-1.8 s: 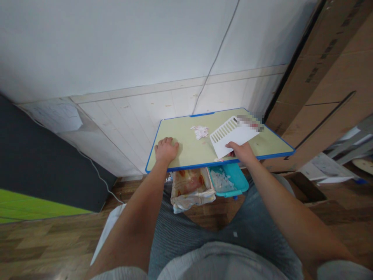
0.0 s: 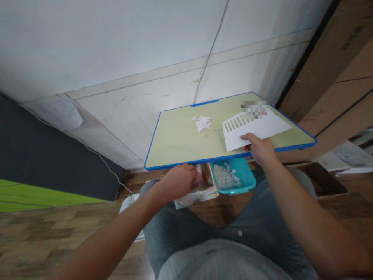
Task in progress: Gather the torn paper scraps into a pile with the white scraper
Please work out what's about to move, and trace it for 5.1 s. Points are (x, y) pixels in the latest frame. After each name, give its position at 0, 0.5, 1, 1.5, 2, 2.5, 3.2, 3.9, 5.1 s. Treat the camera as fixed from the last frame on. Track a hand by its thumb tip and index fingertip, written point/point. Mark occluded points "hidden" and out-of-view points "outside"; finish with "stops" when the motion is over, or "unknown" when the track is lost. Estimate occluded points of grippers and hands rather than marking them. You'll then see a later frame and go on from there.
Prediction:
white slotted plastic scraper: (252, 130) (247, 130) (246, 131) (249, 130) (221, 101) (220, 107) (216, 110) (220, 132) (224, 122)
pile of printed torn paper scraps: (203, 124) (203, 124) (203, 124) (203, 124) (203, 124) (202, 124) (194, 121) stops
right hand: (240, 137)/(245, 137) (237, 137)/(240, 137) (238, 137)/(241, 138) (238, 135)/(242, 138) (216, 110)/(220, 112) (214, 115)/(221, 118) (213, 120)/(217, 120) (221, 136)/(218, 139) (222, 131)/(222, 132)

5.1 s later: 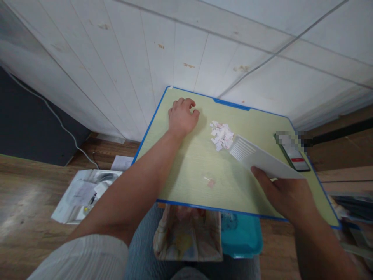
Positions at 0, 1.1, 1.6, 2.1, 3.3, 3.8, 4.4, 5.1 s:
white slotted plastic scraper: (262, 159) (261, 162) (248, 193) (273, 136) (282, 150) (268, 142) (277, 144) (276, 142)
small bunch of plain white paper scraps: hidden hidden hidden hidden (237, 175) (237, 175) (234, 171) (242, 186)
right hand: (254, 170)/(251, 169) (248, 171)/(245, 170) (240, 190)/(228, 180) (249, 144)/(251, 147) (255, 159)/(254, 165) (246, 154)/(245, 168) (247, 152)/(247, 159) (249, 150)/(248, 160)

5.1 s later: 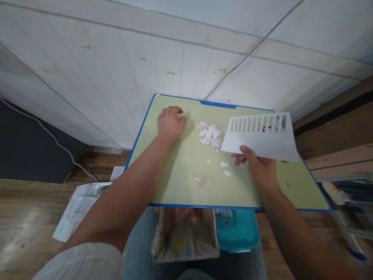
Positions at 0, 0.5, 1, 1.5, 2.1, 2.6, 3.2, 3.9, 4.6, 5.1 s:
white slotted plastic scraper: (260, 136) (267, 143) (266, 149) (252, 161) (254, 149) (264, 154) (260, 150) (264, 154) (243, 128) (237, 130)
pile of printed torn paper scraps: (211, 135) (210, 135) (210, 135) (210, 135) (210, 135) (210, 135) (210, 135) (210, 135) (205, 138) (203, 137)
small bunch of plain white paper scraps: (226, 169) (226, 169) (226, 169) (226, 169) (226, 169) (226, 169) (226, 169) (233, 183) stops
right hand: (237, 146)/(237, 156) (244, 154)/(245, 160) (245, 160)/(246, 173) (235, 174)/(238, 190) (231, 160)/(234, 173) (244, 164)/(247, 173) (242, 162)/(245, 171) (245, 163)/(249, 169) (224, 142)/(226, 144) (223, 142)/(225, 147)

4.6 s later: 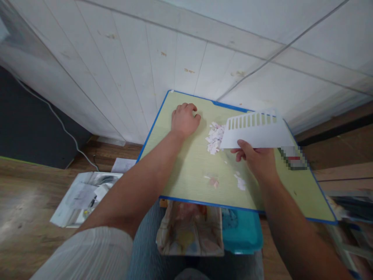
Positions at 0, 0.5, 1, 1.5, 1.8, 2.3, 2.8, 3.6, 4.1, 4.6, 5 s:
white slotted plastic scraper: (256, 131) (250, 132) (255, 136) (263, 150) (268, 147) (282, 153) (253, 134) (246, 131) (246, 131) (261, 137) (244, 131)
left hand: (194, 116)/(197, 112) (195, 116)/(197, 112) (195, 116)/(197, 113) (195, 116)/(197, 113) (195, 116)/(197, 112) (195, 116)/(197, 112) (195, 115)/(198, 113) (196, 115)/(197, 112) (195, 115)/(197, 112) (198, 118)/(199, 117) (206, 142)/(205, 123)
right hand: (236, 143)/(237, 145) (235, 143)/(236, 148) (232, 147)/(233, 158) (248, 164)/(252, 173) (247, 159)/(248, 172) (257, 164)/(258, 172) (231, 147)/(232, 157) (229, 144)/(230, 150) (227, 143)/(228, 150) (239, 151)/(240, 161) (227, 142)/(226, 147)

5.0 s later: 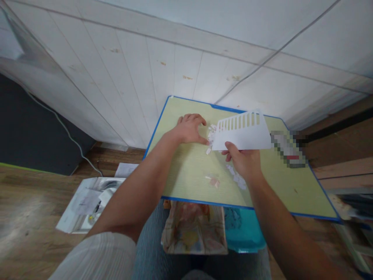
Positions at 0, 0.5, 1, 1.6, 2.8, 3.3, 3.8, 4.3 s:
white slotted plastic scraper: (241, 132) (240, 131) (238, 129) (238, 131) (247, 130) (259, 130) (251, 130) (245, 136)
left hand: (206, 144)/(205, 125) (206, 145)/(206, 127) (203, 146)/(200, 143) (198, 144)/(200, 145) (202, 143)/(203, 145) (206, 139)/(206, 142) (195, 124)/(200, 122) (191, 123)/(193, 120)
right hand: (225, 143)/(226, 148) (223, 141)/(222, 144) (221, 139)/(220, 142) (222, 139)/(220, 144) (231, 136)/(229, 142) (239, 134)/(239, 138) (231, 137)/(231, 141) (229, 146)/(230, 150)

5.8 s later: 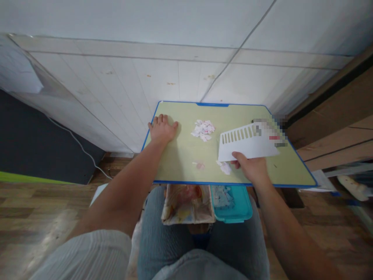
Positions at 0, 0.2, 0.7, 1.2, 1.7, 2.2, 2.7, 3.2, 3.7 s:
white slotted plastic scraper: (246, 143) (249, 137) (234, 124) (242, 137) (227, 121) (239, 125) (224, 138) stops
right hand: (233, 153)/(237, 159) (234, 146)/(237, 151) (221, 136)/(223, 140) (230, 149)/(235, 157) (216, 132)/(218, 135) (226, 137)/(228, 141) (214, 149)/(218, 157) (214, 147)/(220, 156) (217, 149)/(222, 160)

